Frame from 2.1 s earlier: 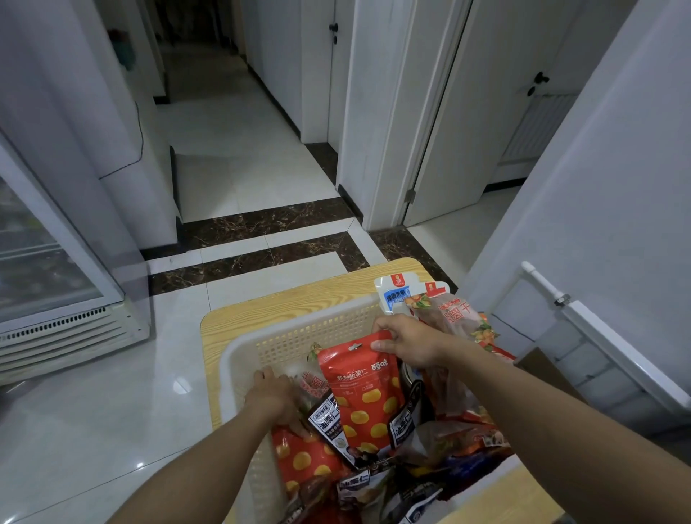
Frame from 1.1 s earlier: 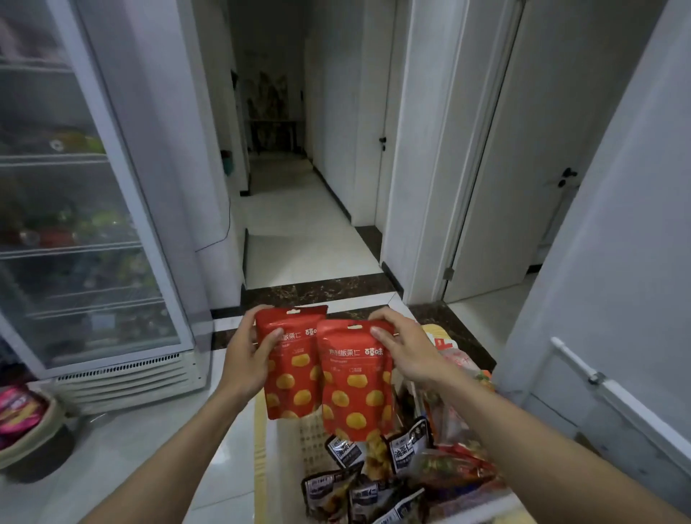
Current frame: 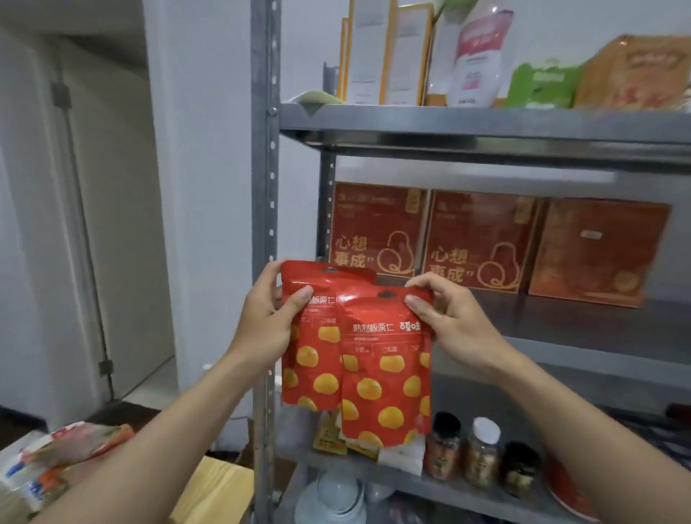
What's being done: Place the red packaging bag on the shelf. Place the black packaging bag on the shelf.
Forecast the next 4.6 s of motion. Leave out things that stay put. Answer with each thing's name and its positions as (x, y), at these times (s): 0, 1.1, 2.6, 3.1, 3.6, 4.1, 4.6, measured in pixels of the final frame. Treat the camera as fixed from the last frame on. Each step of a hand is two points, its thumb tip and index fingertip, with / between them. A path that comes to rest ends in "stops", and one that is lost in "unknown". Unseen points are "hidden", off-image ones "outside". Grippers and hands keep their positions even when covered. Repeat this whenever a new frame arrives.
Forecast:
red chestnut pouch: (384, 365) (369, 294) (381, 289) stops
red chestnut pouch: (314, 337) (329, 289) (368, 275) stops
left hand: (312, 282)/(304, 265) (340, 262)/(334, 263) (32, 361)/(5, 301) outside outside outside outside
right hand: (405, 294)/(400, 298) (376, 263)/(371, 263) (36, 410)/(62, 317) outside outside outside outside

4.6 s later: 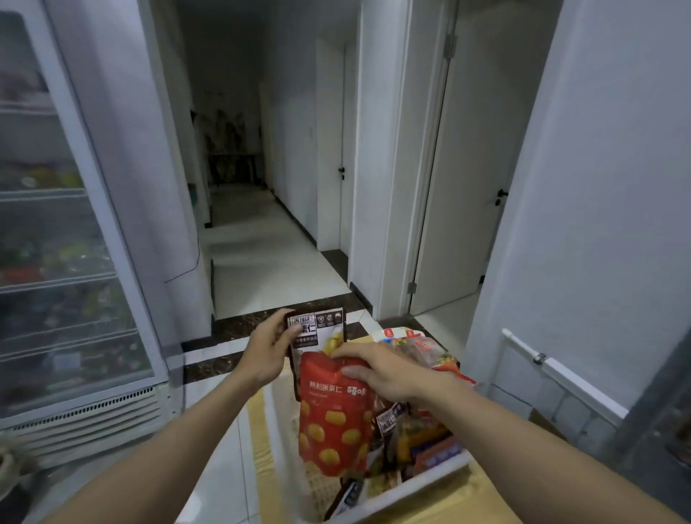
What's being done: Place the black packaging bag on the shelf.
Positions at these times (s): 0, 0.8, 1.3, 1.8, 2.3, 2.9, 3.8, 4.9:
red chestnut pouch: (336, 412) outside hidden outside outside stops
black chestnut pouch: (316, 340) (602, 347) outside outside outside outside outside outside
left hand: (298, 323)/(307, 319) (552, 277)/(576, 271) outside outside outside outside unknown
right hand: (341, 365)/(327, 352) outside outside outside outside unknown

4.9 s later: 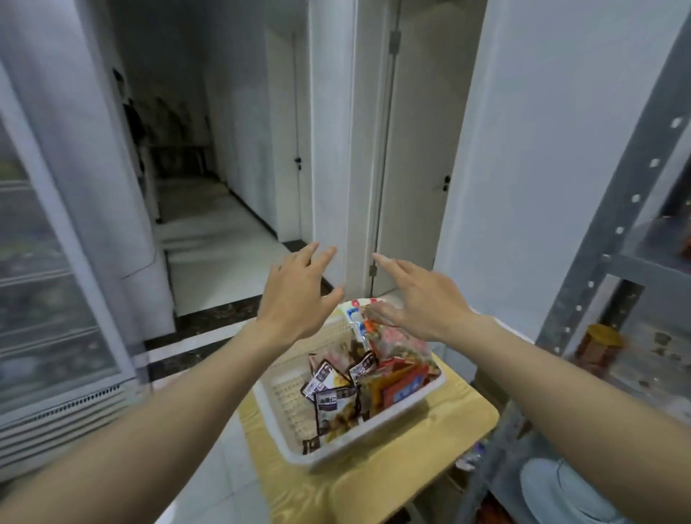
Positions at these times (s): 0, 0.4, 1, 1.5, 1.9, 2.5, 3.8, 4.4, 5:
black chestnut pouch: (337, 411) (337, 411) (331, 402) (329, 348) (372, 295) (538, 340) outside outside outside
black chestnut pouch: (325, 381) (325, 381) (319, 378) (311, 321) (332, 277) (466, 305) outside outside outside
left hand: (342, 280)/(332, 242) (326, 341)/(319, 306) (313, 393)/(312, 372) (300, 322)/(304, 319) (326, 246)/(332, 240) (463, 259)/(474, 248) outside outside outside
right hand: (367, 299)/(372, 248) (341, 367)/(332, 340) (334, 387)/(333, 384) (332, 326)/(325, 321) (375, 262)/(366, 258) (557, 286)/(545, 272) outside outside outside

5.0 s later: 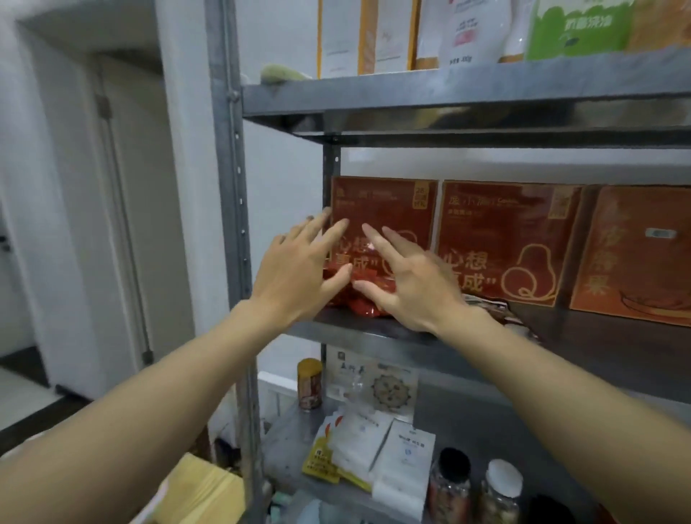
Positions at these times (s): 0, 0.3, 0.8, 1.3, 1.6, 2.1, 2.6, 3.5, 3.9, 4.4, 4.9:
black chestnut pouch: hidden hidden outside outside outside outside outside outside outside (268, 432) (449, 307)
black chestnut pouch: outside outside outside outside outside outside outside outside outside (346, 490) (523, 343)
left hand: (352, 262)/(343, 215) (139, 321)/(135, 265) outside outside outside outside outside outside outside (285, 440)/(265, 348) (451, 307)/(422, 260)
right hand: (354, 277)/(366, 218) (148, 341)/(173, 272) outside outside outside outside outside outside outside (350, 391)/(341, 353) (532, 289)/(523, 271)

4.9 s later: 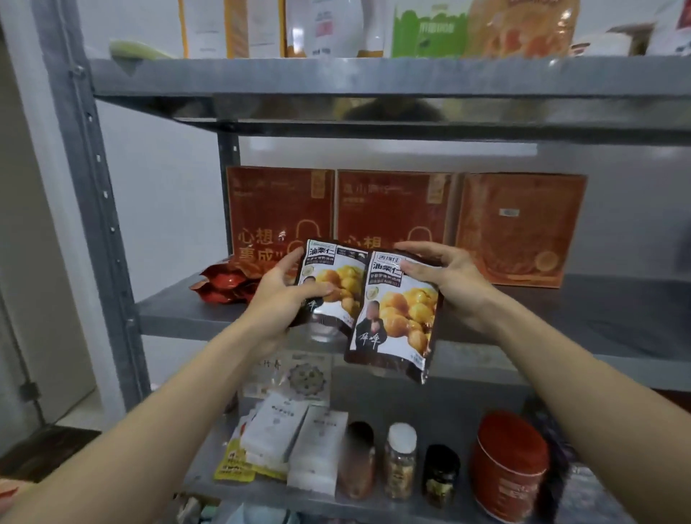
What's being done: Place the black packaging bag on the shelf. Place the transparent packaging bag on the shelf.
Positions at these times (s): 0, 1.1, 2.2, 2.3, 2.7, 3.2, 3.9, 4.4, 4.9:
black chestnut pouch: (395, 314) (381, 287) stops
left hand: (333, 289)/(309, 247) (343, 256)/(328, 249) (124, 331)/(75, 249) outside unknown
right hand: (399, 266)/(393, 250) (364, 254)/(376, 260) (123, 340)/(159, 240) outside/(59, 265) outside outside outside outside outside

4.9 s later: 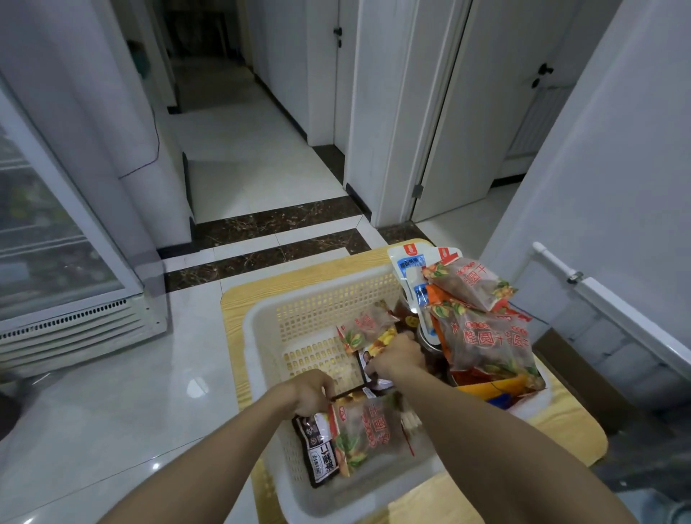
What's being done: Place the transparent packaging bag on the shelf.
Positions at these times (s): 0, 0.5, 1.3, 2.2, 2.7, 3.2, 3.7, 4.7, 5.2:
black chestnut pouch: (322, 441) (319, 380) hidden hidden hidden hidden hidden hidden hidden
black chestnut pouch: (380, 357) (383, 320) outside hidden hidden hidden hidden hidden hidden
left hand: (327, 404)/(329, 405) (288, 354)/(291, 364) (503, 387)/(514, 331) unknown
right hand: (368, 370)/(405, 342) (375, 337)/(405, 306) (687, 396)/outside unknown

